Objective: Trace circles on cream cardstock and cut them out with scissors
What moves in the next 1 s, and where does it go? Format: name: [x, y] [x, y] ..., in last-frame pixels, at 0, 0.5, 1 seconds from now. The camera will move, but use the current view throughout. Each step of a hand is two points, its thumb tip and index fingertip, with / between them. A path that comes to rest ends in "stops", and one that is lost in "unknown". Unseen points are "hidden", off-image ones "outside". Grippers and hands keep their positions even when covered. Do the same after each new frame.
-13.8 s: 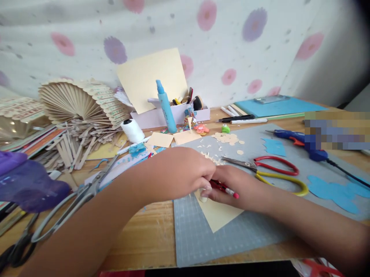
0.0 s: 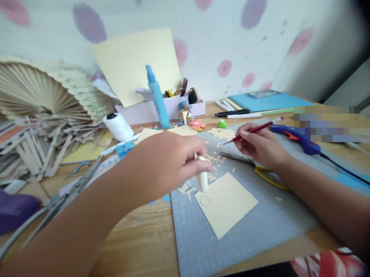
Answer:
red pencil with eraser: [252, 131] [248, 141] [237, 147]
small white cylindrical tube: [202, 175] [226, 184] hidden
left hand: [209, 166]/[196, 162] [233, 182]/[217, 179] [229, 181]/[217, 182]
right hand: [239, 130]/[239, 134] [233, 148]/[233, 158] [223, 157]/[228, 165]

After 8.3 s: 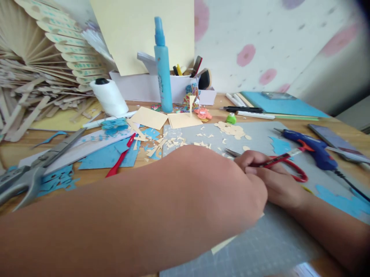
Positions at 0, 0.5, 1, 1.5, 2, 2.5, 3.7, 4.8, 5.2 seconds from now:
red pencil with eraser: [272, 162] [265, 155] [262, 154] [262, 154] [263, 152] [262, 163] [243, 154] [238, 148] outside
right hand: [244, 169]/[247, 176] [237, 162]/[238, 166] [235, 161]/[236, 166] [236, 163]/[239, 168] [237, 165]/[241, 169] [237, 181]/[242, 186] [229, 176]/[224, 177] [222, 160]/[221, 165] [299, 213]/[295, 218]

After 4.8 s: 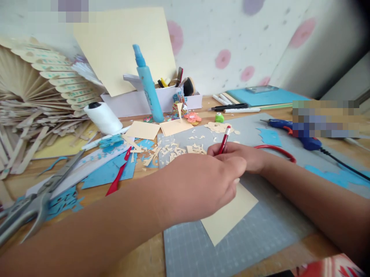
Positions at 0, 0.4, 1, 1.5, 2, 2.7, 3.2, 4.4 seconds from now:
red pencil with eraser: [223, 145] [330, 216] [258, 271] [238, 256] [255, 259] [284, 170] [260, 144] [252, 151]
left hand: [232, 181]/[226, 181] [235, 181]/[224, 179] [237, 181]/[228, 178] [234, 182]/[230, 180] [234, 183]/[230, 181] [235, 184]/[233, 177] [250, 168]/[239, 159] [245, 168]/[232, 167]
right hand: [212, 158]/[211, 163] [275, 193]/[272, 197] [236, 245]/[243, 259] [227, 214]/[217, 219] [232, 217]/[230, 229] [252, 171]/[255, 177] [241, 151]/[242, 160] [240, 171]/[240, 171]

